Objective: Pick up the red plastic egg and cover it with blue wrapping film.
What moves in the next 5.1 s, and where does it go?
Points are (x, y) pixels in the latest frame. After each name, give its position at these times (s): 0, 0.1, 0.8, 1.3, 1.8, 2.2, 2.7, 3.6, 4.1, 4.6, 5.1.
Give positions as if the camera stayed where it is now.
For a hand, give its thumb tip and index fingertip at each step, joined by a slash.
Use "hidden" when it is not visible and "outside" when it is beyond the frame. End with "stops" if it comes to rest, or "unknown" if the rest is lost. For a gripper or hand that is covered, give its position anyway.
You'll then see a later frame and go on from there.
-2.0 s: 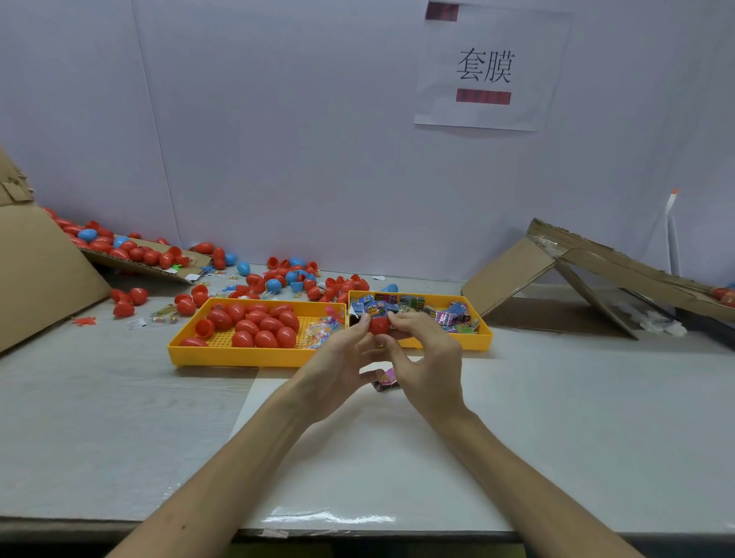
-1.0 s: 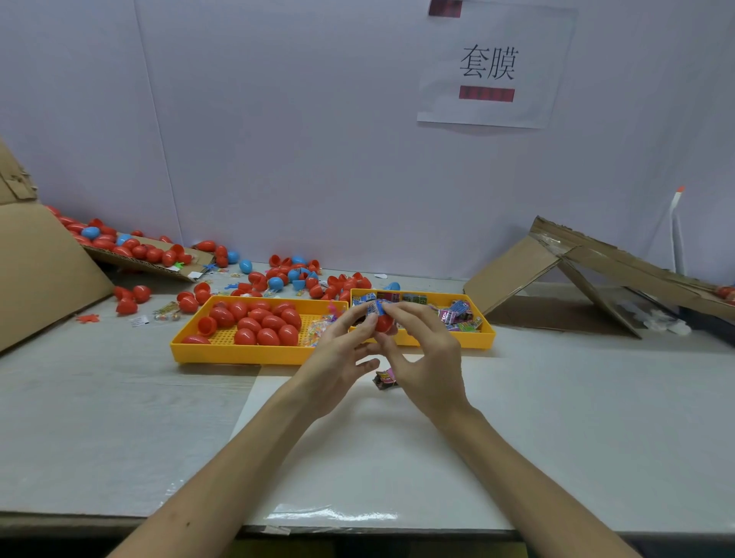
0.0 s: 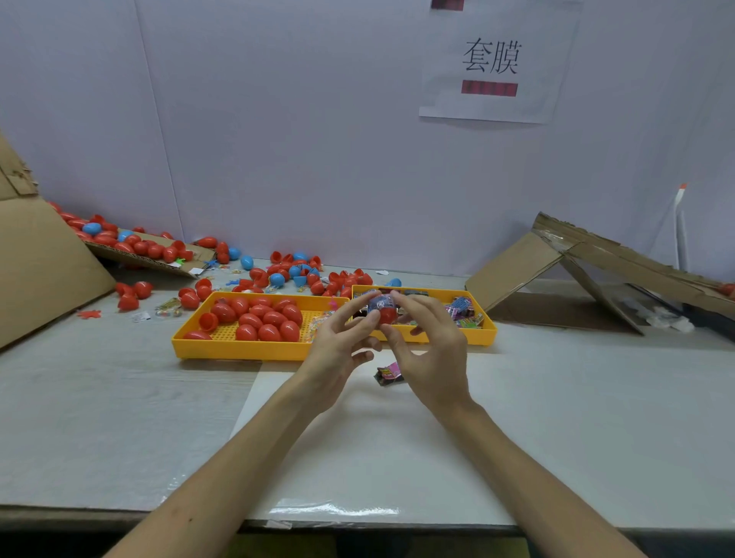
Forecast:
left hand: (382, 313)/(385, 294) (382, 312)/(385, 296) (383, 312)/(389, 303) (380, 313)/(382, 299) (389, 325)/(383, 301) (392, 329)/(384, 303) (389, 324)/(382, 301) (374, 316)/(387, 306) stops
right hand: (387, 323)/(395, 293) (386, 324)/(391, 297) (389, 329)/(395, 306) (391, 323)/(390, 313) (399, 325)/(401, 327) (402, 328)/(404, 329) (398, 329)/(400, 329) (385, 334)/(386, 310) (381, 332)/(387, 308) (383, 333)/(389, 311) (386, 332)/(390, 314)

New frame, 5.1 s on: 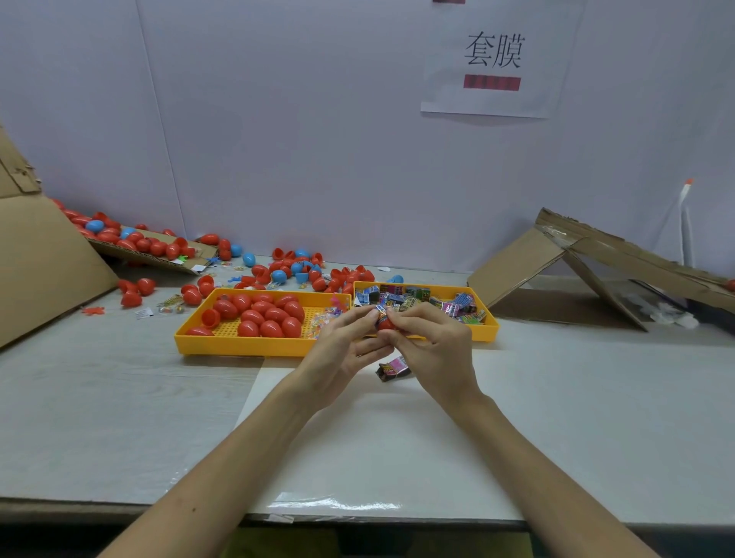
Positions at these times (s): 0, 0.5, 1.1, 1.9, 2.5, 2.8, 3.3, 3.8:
blue wrapping film sleeve: (384, 312) (384, 311) (392, 318) (395, 323) (393, 318) stops
left hand: (380, 311)/(388, 307) (378, 311)/(376, 306) (387, 318)/(392, 304) (397, 331)/(396, 309) (389, 322)/(392, 306) (390, 324)/(394, 307) (384, 315)/(391, 309) (379, 306)/(389, 313)
right hand: (387, 328)/(392, 310) (385, 319)/(393, 290) (404, 315)/(395, 312) (402, 314)/(394, 322) (402, 313)/(397, 304) (403, 317)/(396, 309) (400, 318)/(395, 304) (399, 320)/(393, 310)

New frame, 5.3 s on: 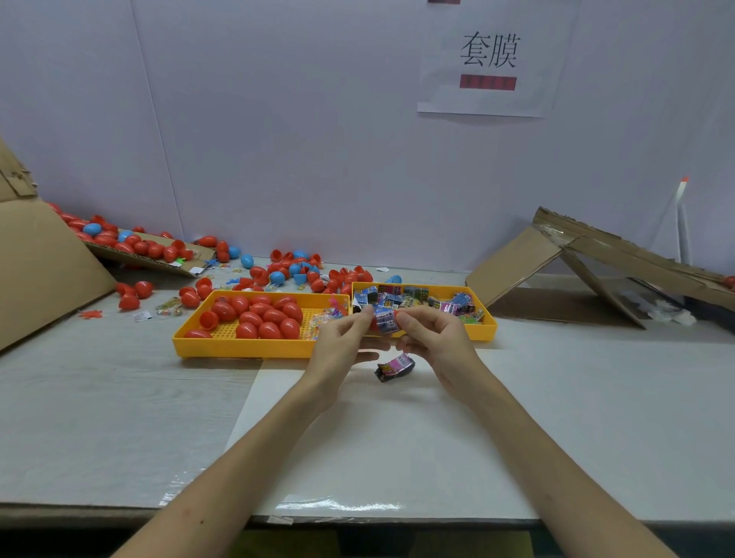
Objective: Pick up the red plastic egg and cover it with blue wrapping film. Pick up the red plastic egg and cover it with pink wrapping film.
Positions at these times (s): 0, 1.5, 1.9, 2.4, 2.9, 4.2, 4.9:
red plastic egg: (386, 321) (390, 323) (391, 323) (427, 307) hidden hidden hidden
blue wrapping film sleeve: (386, 321) (395, 325) (394, 326) (427, 307) hidden hidden hidden
pink wrapping film sleeve: (396, 365) (396, 365) (396, 365) (397, 365) (398, 363) (417, 341) (403, 341)
left hand: (374, 305)/(389, 317) (389, 327)/(389, 307) (386, 327)/(389, 305) (402, 378)/(407, 340) (392, 373)/(400, 340) (404, 369)/(400, 341) (398, 342)/(399, 341)
right hand: (398, 315)/(390, 315) (398, 316)/(397, 324) (400, 317)/(407, 330) (432, 303)/(433, 307) (506, 254)/(493, 255) (423, 329)/(424, 339) (399, 338)/(406, 338)

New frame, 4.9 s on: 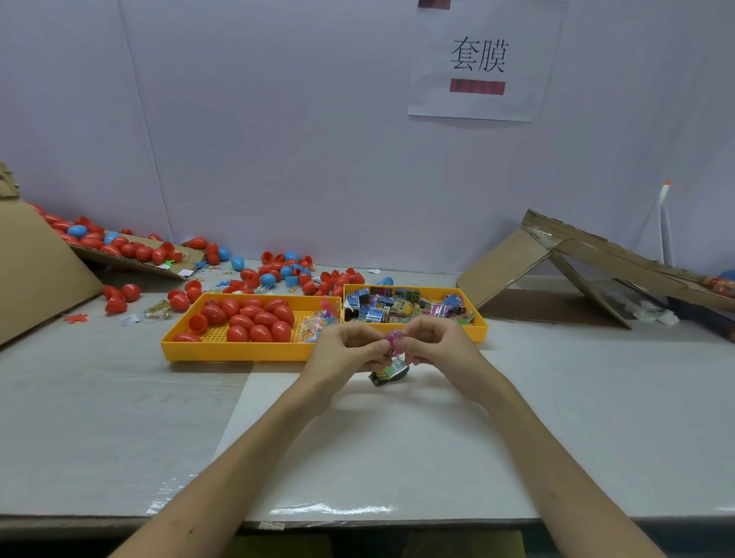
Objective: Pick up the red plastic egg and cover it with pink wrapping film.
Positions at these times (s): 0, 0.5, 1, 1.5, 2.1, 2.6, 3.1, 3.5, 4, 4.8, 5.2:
pink wrapping film sleeve: (395, 343) (393, 337) (396, 336) (389, 346) (385, 347) (381, 339) (381, 333) (389, 329) (391, 320) stops
red plastic egg: (280, 331) (280, 331) (280, 331) (280, 331) (280, 331) (280, 331) (280, 331) (280, 331) (285, 324) (355, 315) (360, 313)
left hand: (389, 344)/(391, 343) (384, 334)/(385, 343) (384, 338)/(385, 347) (386, 352)/(386, 341) (383, 344)/(379, 339) (372, 342)/(376, 332) (379, 339)/(380, 332) (362, 318)/(367, 316) (291, 327)/(289, 309) (368, 324)/(358, 290) (376, 323)/(362, 297)
right hand: (391, 340)/(397, 340) (401, 337)/(406, 325) (405, 330)/(410, 322) (396, 344)/(403, 336) (388, 347)/(396, 337) (396, 333)/(381, 317) (407, 323)/(385, 312) (416, 314)/(392, 307) (425, 308)/(398, 304) stops

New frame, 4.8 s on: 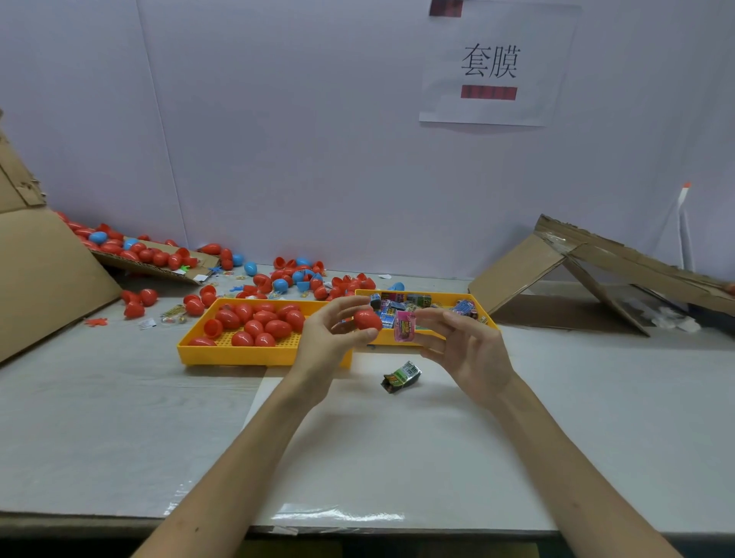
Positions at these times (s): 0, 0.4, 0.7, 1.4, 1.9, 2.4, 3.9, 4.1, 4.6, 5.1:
pink wrapping film sleeve: (404, 326) (404, 325) (399, 331) (398, 330) (401, 337) (401, 343) (384, 322) (387, 322) (389, 316) (389, 314)
red plastic egg: (367, 321) (372, 319) (375, 329) (382, 333) (384, 338) (387, 342) (386, 331) (391, 335) (389, 329) (389, 326)
left hand: (380, 330)/(370, 295) (388, 329)/(374, 303) (385, 345)/(377, 320) (390, 331)/(390, 313) (395, 340)/(393, 323) (400, 350)/(393, 327) (389, 333)/(386, 319) (390, 331)/(390, 320) (382, 319)/(388, 313) (383, 321)/(386, 312)
right hand: (442, 312)/(415, 311) (442, 313)/(415, 312) (436, 312)/(409, 314) (432, 313)/(403, 315) (424, 322)/(410, 320) (403, 340)/(402, 331) (388, 342)/(398, 325) (386, 339)/(395, 324) (393, 337)/(397, 320) (397, 336)/(402, 319)

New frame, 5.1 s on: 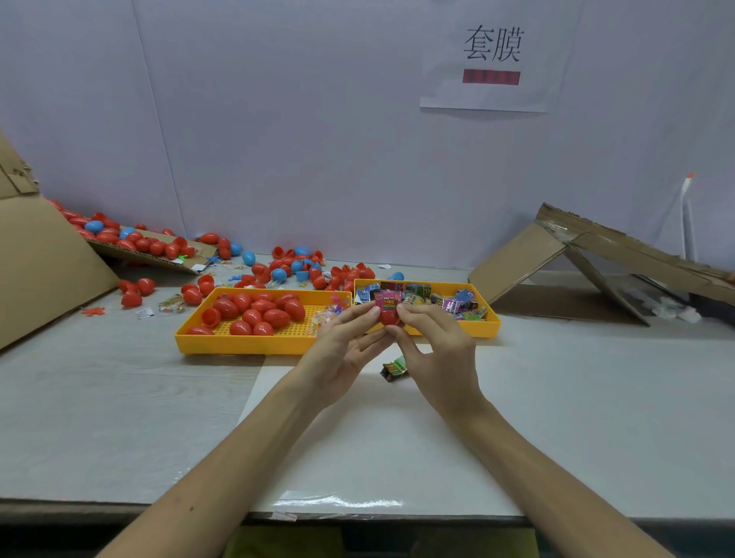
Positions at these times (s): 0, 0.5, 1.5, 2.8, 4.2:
left hand: (382, 309)/(385, 301) (381, 310)/(383, 302) (386, 312)/(387, 304) (384, 306)/(401, 307) (390, 296)/(411, 301)

